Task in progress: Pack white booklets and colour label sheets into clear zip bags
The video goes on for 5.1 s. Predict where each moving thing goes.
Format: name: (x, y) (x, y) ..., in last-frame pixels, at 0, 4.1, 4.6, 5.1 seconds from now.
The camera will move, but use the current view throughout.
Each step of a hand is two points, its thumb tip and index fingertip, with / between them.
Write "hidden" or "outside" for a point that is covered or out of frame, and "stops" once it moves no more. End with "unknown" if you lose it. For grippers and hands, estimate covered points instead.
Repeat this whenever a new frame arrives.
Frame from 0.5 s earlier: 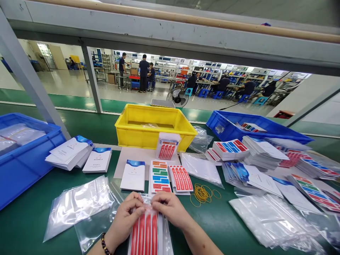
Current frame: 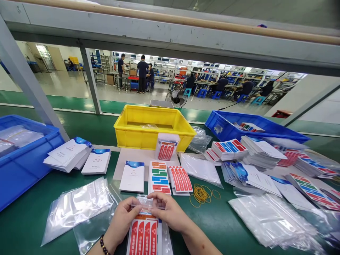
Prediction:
clear zip bag: (94, 227) hidden hidden (153, 214)

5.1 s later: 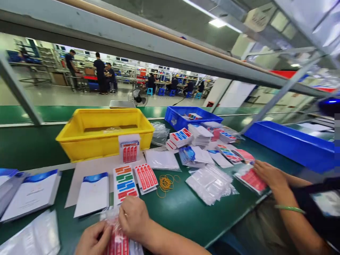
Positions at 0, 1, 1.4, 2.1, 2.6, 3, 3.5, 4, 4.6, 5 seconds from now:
clear zip bag: (117, 232) outside outside (123, 249) stops
white booklet with blue top: (92, 194) (92, 194) (91, 195) (101, 238) (102, 239) (104, 242) hidden hidden hidden hidden
multicolour label sheet: (125, 183) (125, 183) (125, 183) (125, 183) (125, 184) (124, 187) (103, 239) (101, 239) (104, 234) (103, 239)
left hand: (113, 221)/(103, 241) (100, 252)/outside (106, 242)/(101, 249) (94, 243)/(108, 226) (96, 244)/(110, 230) (96, 223)/(109, 225) (99, 222)/(102, 230) (100, 222)/(101, 229) (102, 221)/(105, 227) (101, 223)/(102, 231)
right hand: (117, 216)/(118, 219) (109, 213)/(103, 221) (96, 207)/(93, 209) (127, 175)/(126, 170) (127, 176)/(127, 172) (131, 168)/(132, 172) (138, 178)/(137, 181) (147, 190)/(144, 184) (144, 188)/(145, 187) (144, 187)/(146, 186)

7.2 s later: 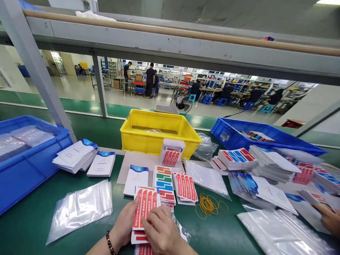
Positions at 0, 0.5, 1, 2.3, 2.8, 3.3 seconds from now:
clear zip bag: (180, 229) (180, 229) (155, 239) (145, 233) (149, 234) (153, 233)
multicolour label sheet: (140, 238) (148, 250) (155, 213) (151, 225) (153, 221) (155, 222)
red label sheet: (146, 208) (150, 222) (161, 196) (146, 248) (148, 245) (151, 244)
left hand: (142, 198)/(148, 205) (152, 215)/(154, 216) (150, 219)/(152, 227) (148, 209)/(146, 209) (149, 209)/(145, 213) (150, 210)/(146, 215)
right hand: (147, 228)/(141, 221) (162, 200)/(159, 198) (172, 188)/(170, 185) (154, 220)/(152, 214) (154, 213)/(158, 215) (155, 213)/(157, 217)

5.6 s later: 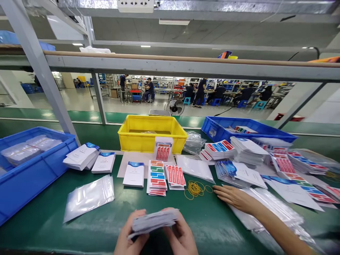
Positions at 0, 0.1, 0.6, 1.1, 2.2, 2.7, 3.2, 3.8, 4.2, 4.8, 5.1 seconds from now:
stack of filled zip bags: (154, 222) (152, 212) (153, 212) (162, 187) (163, 148) stops
clear zip bag: hidden hidden hidden hidden hidden (96, 192) (96, 192) (96, 192) (96, 192) (94, 193) (131, 221)
left hand: (146, 232)/(145, 218) (140, 219)/(137, 203) (140, 217)/(135, 196) (151, 187)/(156, 180) unknown
right hand: (165, 226)/(162, 211) (161, 222)/(161, 203) (174, 217)/(178, 193) (174, 182)/(170, 181) (170, 140)/(170, 137) (170, 185)/(165, 185) (159, 208)/(160, 207) (163, 205)/(162, 205) (166, 205)/(163, 207) (160, 236)/(156, 240) (149, 216)/(146, 211)

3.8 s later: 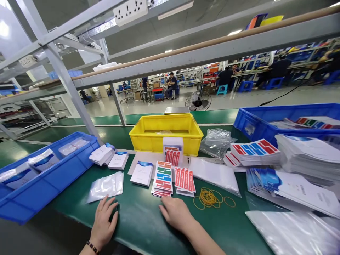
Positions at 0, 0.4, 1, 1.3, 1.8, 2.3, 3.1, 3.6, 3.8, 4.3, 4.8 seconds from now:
clear zip bag: (106, 186) (106, 186) (104, 184) (127, 213) (131, 210) (138, 201) (145, 201) (148, 208) (144, 203) (158, 195) (158, 195)
white booklet with blue top: (142, 173) (142, 173) (142, 173) (142, 173) (142, 173) (142, 173) (142, 173) (142, 172) (141, 170) (146, 197) (161, 204)
left hand: (116, 212)/(118, 204) (111, 207)/(114, 199) (113, 188)/(113, 194) (136, 218)/(138, 225) (147, 199)/(144, 213) (152, 195)/(146, 205) (141, 200)/(141, 204) (150, 205)/(150, 214) (142, 193)/(149, 206) (140, 192)/(150, 198) (153, 199)/(162, 208)
right hand: (163, 206)/(163, 206) (164, 207)/(162, 207) (154, 234)/(152, 236) (146, 212)/(147, 208) (149, 215)/(143, 203) (155, 195)/(155, 202) (157, 210)/(158, 212) (142, 182)/(141, 179) (143, 177)/(144, 182) (166, 167)/(164, 164) (171, 157)/(172, 161)

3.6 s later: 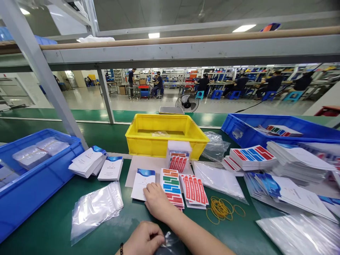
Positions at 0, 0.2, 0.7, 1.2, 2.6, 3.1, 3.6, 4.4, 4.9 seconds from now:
clear zip bag: (169, 244) (166, 242) (195, 234) stops
white booklet with blue top: (143, 184) (143, 183) (162, 227) (180, 232) (158, 202) (155, 200) (160, 205) (161, 206) hidden
multicolour label sheet: (172, 187) (172, 187) (171, 186) (175, 186) (172, 232) (165, 252) (172, 207) (172, 208) (179, 196)
red label sheet: (194, 190) (194, 190) (194, 190) (194, 190) (191, 187) (167, 220) (172, 234) (172, 235) (178, 217)
left hand: (165, 235)/(166, 247) (157, 222)/(164, 236) (158, 225)/(169, 228) (175, 231)/(183, 239) (166, 208)/(171, 217) (158, 202)/(167, 214) (173, 221)/(177, 226) (175, 223)/(179, 228) (174, 227)/(177, 230)
right hand: (147, 199)/(145, 195) (150, 194)/(151, 199) (176, 178)/(172, 174) (183, 166)/(183, 171) (200, 199)/(191, 191) (170, 238)/(166, 239) (184, 209)/(184, 210) (183, 208)/(187, 214) (188, 201)/(189, 200)

